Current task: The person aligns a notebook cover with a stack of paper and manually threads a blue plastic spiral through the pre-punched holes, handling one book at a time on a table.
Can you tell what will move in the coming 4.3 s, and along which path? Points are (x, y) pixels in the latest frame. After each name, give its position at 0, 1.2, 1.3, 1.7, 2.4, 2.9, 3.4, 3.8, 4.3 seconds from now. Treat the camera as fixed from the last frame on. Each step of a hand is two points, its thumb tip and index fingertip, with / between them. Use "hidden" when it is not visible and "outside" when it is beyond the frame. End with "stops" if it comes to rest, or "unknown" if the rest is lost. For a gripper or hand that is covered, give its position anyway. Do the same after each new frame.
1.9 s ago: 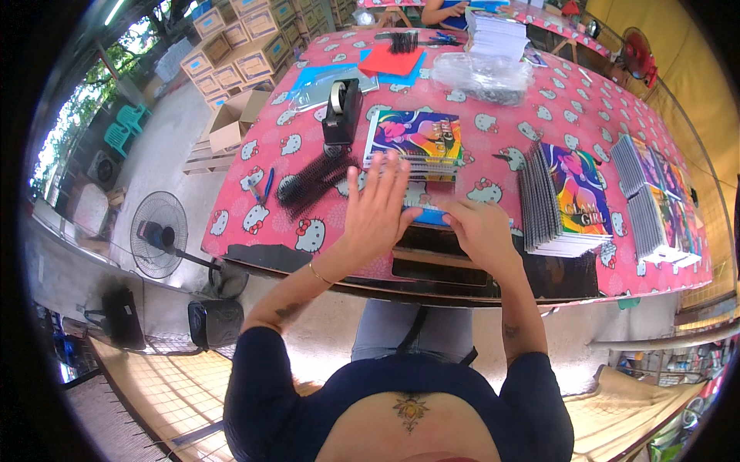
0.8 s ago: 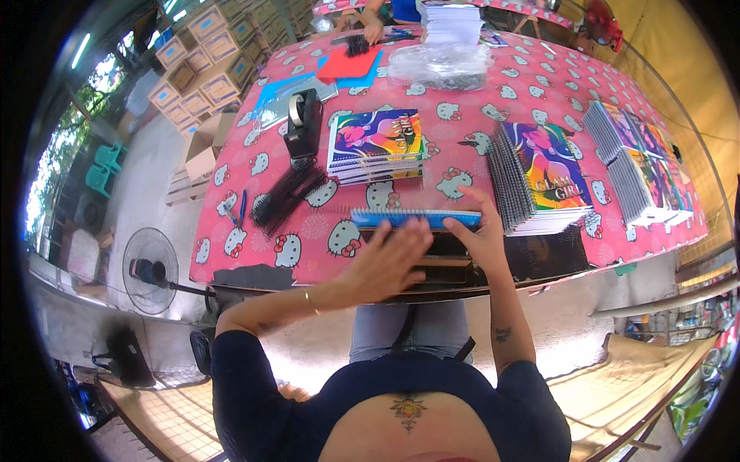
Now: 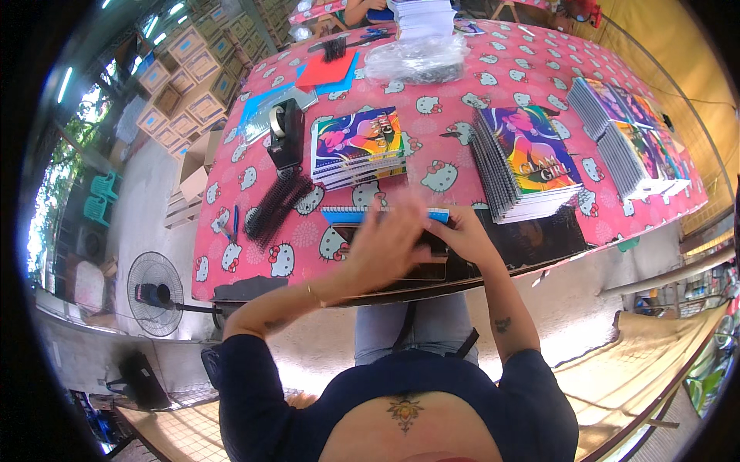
colorful Glam Girl notebook with blue back: (385, 216) (360, 212) (407, 213) (532, 106) (543, 147) (532, 146) stops
colorful Glam Girl notebook with blue back: (358, 136) (358, 136) (358, 136) (358, 136) (358, 136) (359, 138) (405, 173) (413, 204) (408, 211)
black spiral coil: (358, 209) (357, 205) (408, 204) (585, 97) (510, 162) (501, 151) stops
left hand: (423, 255)/(417, 203) (424, 218)/(426, 204) (397, 216)/(405, 199) (538, 99)/(537, 41) (522, 103)/(501, 107) (359, 158)/(360, 144) (377, 154)/(394, 135) (398, 200)/(414, 180) (299, 208)/(290, 196)
right hand: (426, 224)/(422, 217) (438, 207)/(442, 203) (438, 204)/(443, 196) (560, 156)/(580, 106) (532, 170)/(536, 157) (502, 196)/(508, 177) (450, 200)/(456, 173) (450, 219)/(460, 187) (433, 218)/(448, 188)

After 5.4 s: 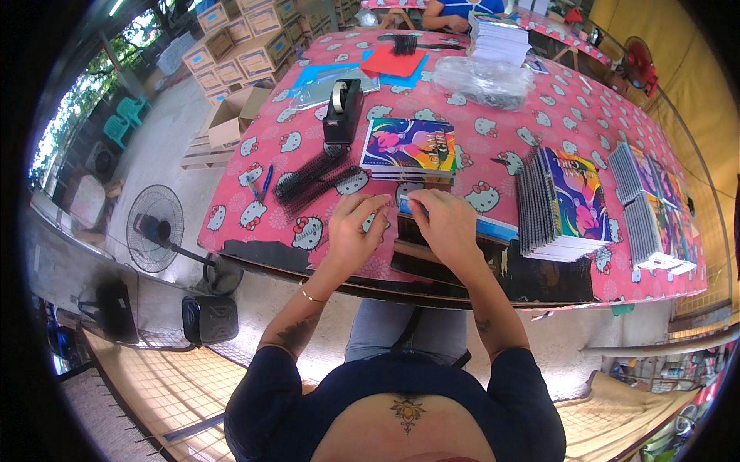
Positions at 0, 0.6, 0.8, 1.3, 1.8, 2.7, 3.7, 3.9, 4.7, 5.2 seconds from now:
colorful Glam Girl notebook with blue back: (460, 218) (461, 218) (458, 219) (464, 219) (461, 222) (454, 225) (432, 218) (432, 218) (429, 215) (426, 215)
black spiral coil: (347, 210) (345, 209) (348, 208) (352, 212) (380, 202) (389, 208) (402, 200) (406, 200) stops
left hand: (385, 208)/(386, 198) (392, 207)/(397, 194) (398, 208)/(402, 190) (421, 223)/(403, 175) (424, 229)/(418, 179) (441, 286)/(456, 246) (462, 278)/(469, 229) (465, 259)/(472, 206) (473, 235)/(475, 223) (452, 231)/(467, 220)
right hand: (411, 204)/(414, 198) (411, 209)/(412, 201) (431, 206)/(428, 195) (432, 212)/(429, 202) (451, 223)/(445, 209) (472, 233)/(490, 200) (463, 237)/(459, 226) (464, 239)/(462, 226) (488, 234)/(484, 225) (475, 224)/(483, 220)

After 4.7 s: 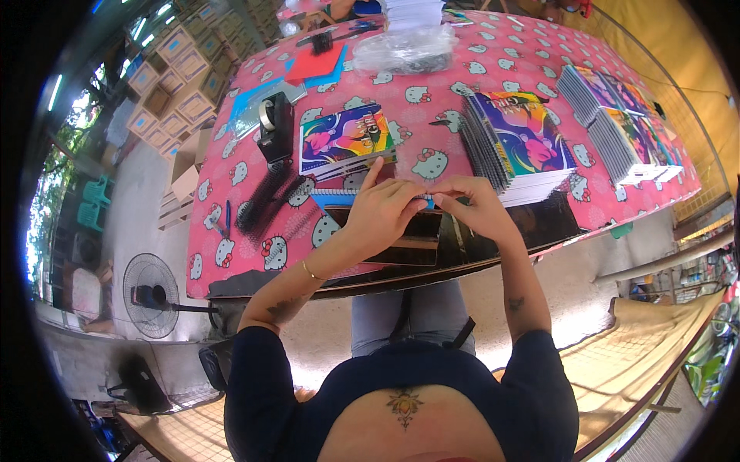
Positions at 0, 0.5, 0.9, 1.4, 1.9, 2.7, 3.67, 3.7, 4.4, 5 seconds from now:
colorful Glam Girl notebook with blue back: (370, 200) (366, 202) (539, 114) (525, 132) stops
colorful Glam Girl notebook with blue back: (345, 137) (345, 137) (345, 137) (345, 137) (337, 141) (381, 201) (402, 195) stops
black spiral coil: (353, 192) (348, 196) (498, 115) (491, 134) stops
black spiral coil: hidden hidden hidden hidden hidden hidden (288, 240) (289, 240) (294, 211) (306, 207)
left hand: (421, 205)/(420, 193) (398, 208)/(409, 192) (492, 130)/(521, 125) (494, 154)/(511, 146) (340, 149)/(349, 131) (360, 212)/(347, 181) (336, 210)/(329, 201) (335, 209)/(328, 200) (345, 195)/(337, 185) (351, 203)/(345, 193)
right hand: (437, 200)/(432, 192) (420, 194)/(427, 188) (560, 174)/(576, 152) (557, 176)/(580, 152) (458, 194)/(466, 164) (413, 209)/(432, 175) (350, 199)/(350, 193) (350, 199)/(350, 193) (365, 199)/(360, 190) (367, 198)/(364, 192)

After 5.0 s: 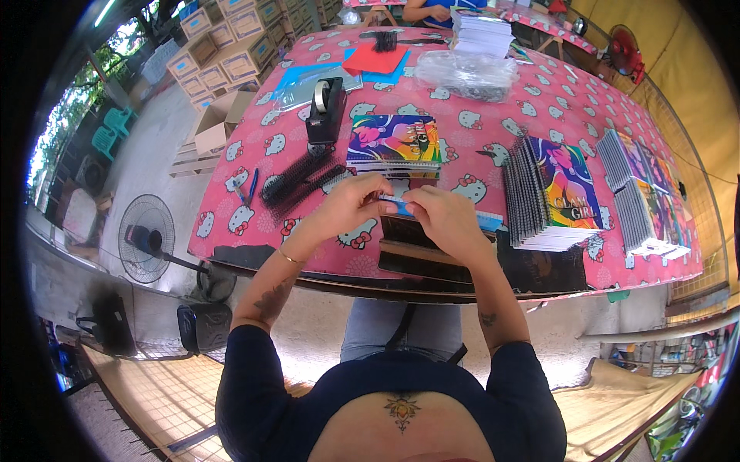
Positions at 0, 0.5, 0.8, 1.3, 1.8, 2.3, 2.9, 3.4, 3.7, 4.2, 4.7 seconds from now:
colorful Glam Girl notebook with blue back: (442, 215) (440, 215) (440, 215) (440, 214) (436, 214) (440, 218) (443, 217) (442, 217) (440, 222) (426, 217) (419, 213)
black spiral coil: (347, 200) (345, 200) (345, 200) (351, 198) (349, 198) (370, 197) (397, 199) (384, 202) (381, 205) (393, 200) (399, 199)
left hand: (393, 208)/(389, 197) (378, 211)/(381, 200) (380, 203)/(382, 191) (376, 205)/(375, 192) (396, 207)/(391, 171) (413, 253)/(397, 207) (424, 233)/(419, 181) (434, 243)/(430, 189) (440, 242)/(442, 195) (432, 251)/(433, 202) (452, 244)/(455, 195)
right hand: (411, 207)/(409, 201) (411, 208)/(407, 200) (410, 208)/(407, 199) (389, 202)/(392, 194) (418, 205)/(420, 200) (422, 207)/(419, 200) (442, 217)/(435, 202) (440, 223)/(442, 190) (464, 233)/(488, 194) (455, 227)/(465, 205) (454, 236)/(451, 227)

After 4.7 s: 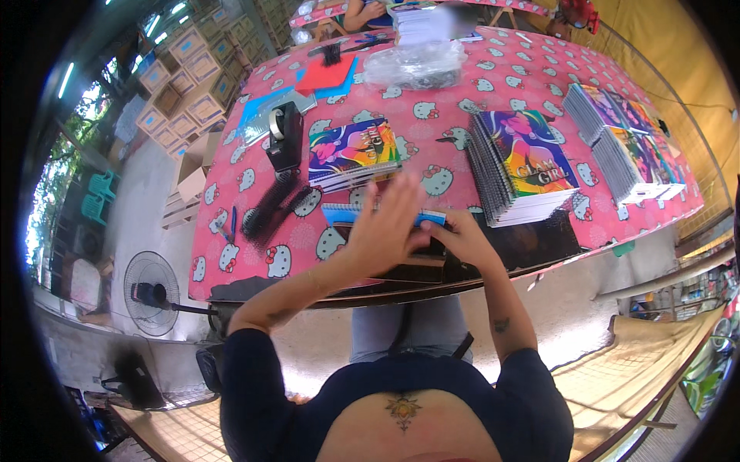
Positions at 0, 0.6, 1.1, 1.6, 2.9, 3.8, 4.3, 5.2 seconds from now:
colorful Glam Girl notebook with blue back: (384, 216) (383, 216) (376, 214) (539, 124) (528, 148) stops
colorful Glam Girl notebook with blue back: (353, 146) (353, 146) (353, 146) (353, 146) (348, 153) (403, 176) (431, 193) (396, 215)
black spiral coil: (361, 207) (368, 208) (360, 205) (594, 110) (496, 153) stops
left hand: (424, 238)/(415, 189) (432, 246)/(423, 200) (421, 222)/(423, 206) (543, 94)/(549, 50) (349, 180)/(354, 166) (393, 153)/(398, 136) (427, 190)/(448, 172) (353, 231)/(337, 208)
right hand: (425, 230)/(421, 222) (435, 224)/(430, 206) (436, 208)/(446, 206) (577, 143)/(584, 109) (498, 179)/(508, 150) (454, 192)/(463, 165) (459, 221)/(465, 203) (424, 225)/(438, 197)

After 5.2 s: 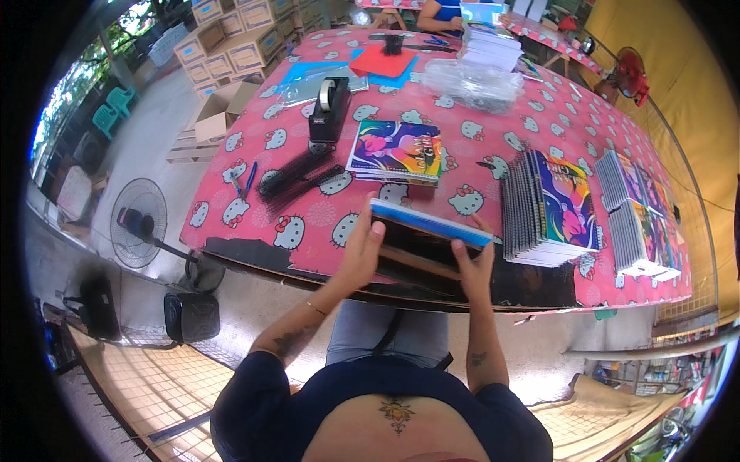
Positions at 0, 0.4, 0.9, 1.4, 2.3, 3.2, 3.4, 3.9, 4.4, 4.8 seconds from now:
colorful Glam Girl notebook with blue back: (431, 223) (438, 221) (441, 218) (442, 220) (434, 218) (437, 224) (432, 219) (414, 216) (406, 212) (407, 212)
black spiral coil: hidden hidden (314, 224) (328, 208) (358, 196) (392, 202) (401, 198) (396, 200) (403, 202) (405, 203)
left hand: (382, 225)/(370, 196) (318, 180)/(316, 168) (371, 211)/(370, 202) (375, 206)/(375, 195) (407, 230)/(397, 175) (416, 270)/(425, 225) (426, 269)/(438, 224) (428, 266)/(439, 223) (444, 259)/(454, 211) (458, 239)/(462, 206)
right hand: (451, 240)/(470, 217) (477, 234)/(509, 209) (392, 204)/(394, 198) (393, 211)/(393, 200) (437, 220)/(432, 208) (469, 233)/(494, 195) (458, 233)/(481, 204) (454, 230)/(454, 220) (448, 236)/(444, 226) (452, 234)/(451, 223)

